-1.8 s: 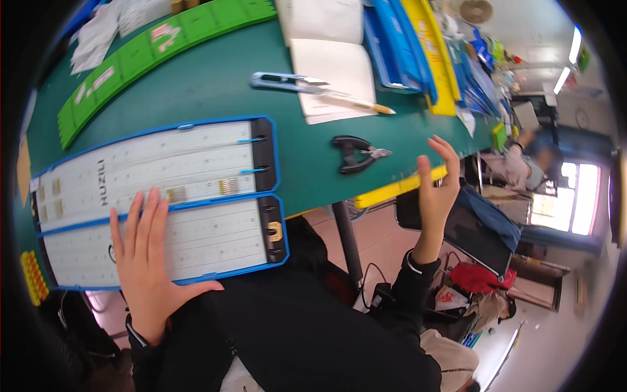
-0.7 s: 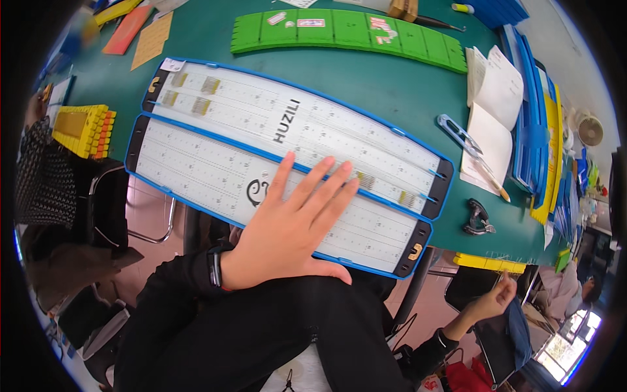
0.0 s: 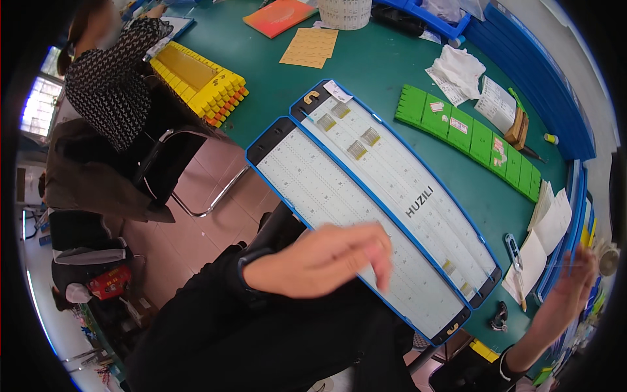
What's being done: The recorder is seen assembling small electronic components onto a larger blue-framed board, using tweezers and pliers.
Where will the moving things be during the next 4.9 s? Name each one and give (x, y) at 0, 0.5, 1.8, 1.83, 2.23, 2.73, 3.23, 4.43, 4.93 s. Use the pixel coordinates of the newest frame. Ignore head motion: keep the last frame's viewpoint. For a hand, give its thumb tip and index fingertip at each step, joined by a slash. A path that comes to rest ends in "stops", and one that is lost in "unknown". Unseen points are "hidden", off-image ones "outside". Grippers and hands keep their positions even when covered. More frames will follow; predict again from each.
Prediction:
small fishing hook with yellow binding on thin line: hidden hidden hidden hidden hidden hidden (467, 180) (495, 198) (495, 198)
left hand: (380, 251)/(381, 276) (393, 240)/(393, 236) (296, 126)/(290, 121) (296, 126)/(290, 121) (298, 126)/(291, 121) (303, 136)/(301, 125) (304, 140)/(301, 121) (424, 288)/(443, 259) (419, 290)/(440, 257)
right hand: (589, 270)/(585, 262) (459, 241)/(461, 232) (313, 118)/(321, 125) (313, 118)/(321, 125) (316, 120)/(324, 127) (438, 186)/(430, 159) (479, 190)/(483, 182) (461, 267)/(471, 244) (496, 299)/(513, 278)

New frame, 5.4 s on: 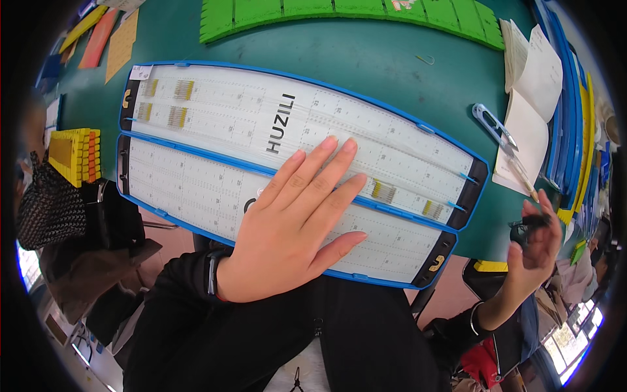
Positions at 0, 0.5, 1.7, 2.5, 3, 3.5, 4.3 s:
black-handled pliers: (526, 230) (454, 208) (498, 228) stops
light blue thread snips: (495, 127) (495, 127) (495, 127) (391, 300) (404, 270) (417, 279) (461, 247)
small fishing hook with yellow binding on thin line: hidden hidden (367, 241) (362, 280) (358, 279) (355, 249) (315, 248)
left hand: (349, 236)/(360, 180) (356, 242)/(370, 180) (341, 236)/(341, 233) (329, 275)/(328, 283) (323, 281)/(332, 278) (331, 262)/(344, 231) (304, 250)/(296, 243)
right hand: (500, 239)/(538, 201) (516, 208)/(497, 191) (503, 183)/(516, 169) (429, 283)/(367, 277) (369, 265)/(361, 260) (385, 250)/(378, 231) (480, 311)/(487, 229)

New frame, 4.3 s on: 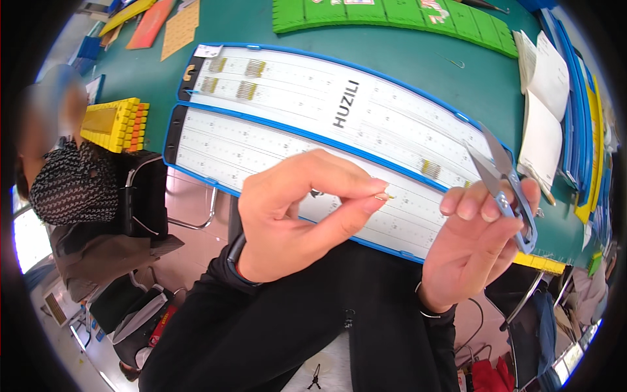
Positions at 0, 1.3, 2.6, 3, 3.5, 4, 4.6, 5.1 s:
light blue thread snips: (504, 191) (450, 224) (459, 221) (518, 214) (560, 201) stops
small fishing hook with yellow binding on thin line: (384, 197) (381, 242) (398, 239) (403, 230) (407, 220) (454, 213) (437, 163) hidden
left hand: (371, 202)/(369, 189) (365, 246)/(372, 224) (354, 239)/(370, 238) (370, 229)/(375, 215) (382, 211)/(397, 198) (423, 233)/(436, 214) (413, 207)/(414, 155) (398, 211)/(412, 165)
right hand: (528, 249)/(520, 180) (472, 249)/(471, 206) (479, 240)/(478, 205) (512, 249)/(529, 198) (545, 190)/(550, 169) (457, 224)/(467, 217) (458, 164)/(457, 155) (508, 184)/(519, 154)

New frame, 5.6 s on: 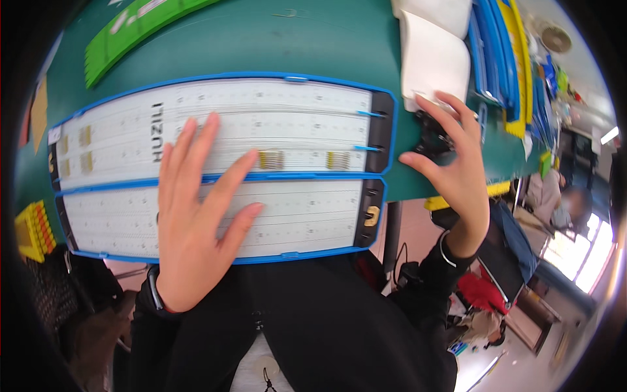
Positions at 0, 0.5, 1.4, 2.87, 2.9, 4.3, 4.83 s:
black-handled pliers: (434, 136) (434, 136) (369, 145) (352, 155) (352, 155) (344, 155) (349, 152)
right hand: (410, 159)/(421, 104) (402, 154)/(434, 93) (467, 125)/(433, 117) (444, 112)/(417, 125) (444, 112)/(418, 125) (433, 113)/(405, 130) (429, 113)/(399, 121)

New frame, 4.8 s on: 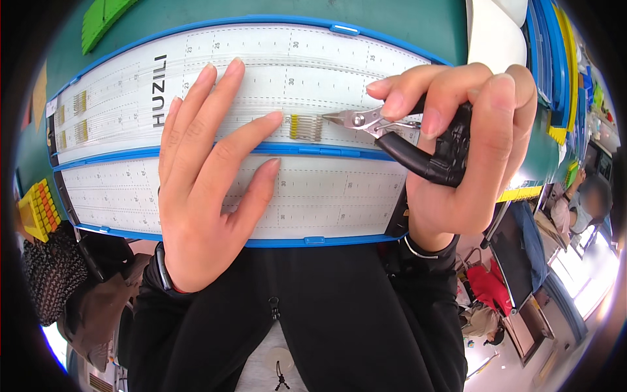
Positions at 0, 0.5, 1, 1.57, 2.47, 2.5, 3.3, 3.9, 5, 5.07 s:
black-handled pliers: (411, 135) (410, 142) (408, 136) hidden hidden hidden hidden (467, 154) (455, 156) (455, 156)
small fishing hook with yellow binding on thin line: outside outside outside outside (392, 132) (390, 133) (384, 135) hidden hidden hidden
right hand: (514, 106)/(476, 106) (521, 115)/(482, 117) (525, 111)/(491, 113) outside (416, 127)/(421, 123) (415, 127)/(420, 123) (413, 127)/(413, 123) (556, 168)/(530, 159) (546, 157)/(518, 157) (547, 156)/(518, 157)

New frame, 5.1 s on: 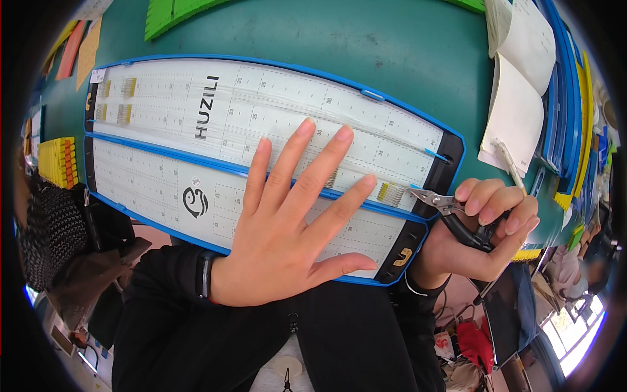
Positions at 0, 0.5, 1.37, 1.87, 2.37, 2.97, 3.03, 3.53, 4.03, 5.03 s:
black-handled pliers: (458, 215) (459, 216) (453, 214) (452, 213) (451, 213) (453, 219) (452, 219) (450, 221) (449, 223) (476, 226)
right hand: (540, 222)/(513, 221) (539, 223)/(513, 223) (537, 219)/(510, 219) (535, 219)/(508, 220) (537, 220)/(508, 222) (538, 225)/(513, 226) (538, 225)/(512, 226) (537, 224)/(510, 226) (538, 226)/(511, 226) (434, 215)/(471, 194)

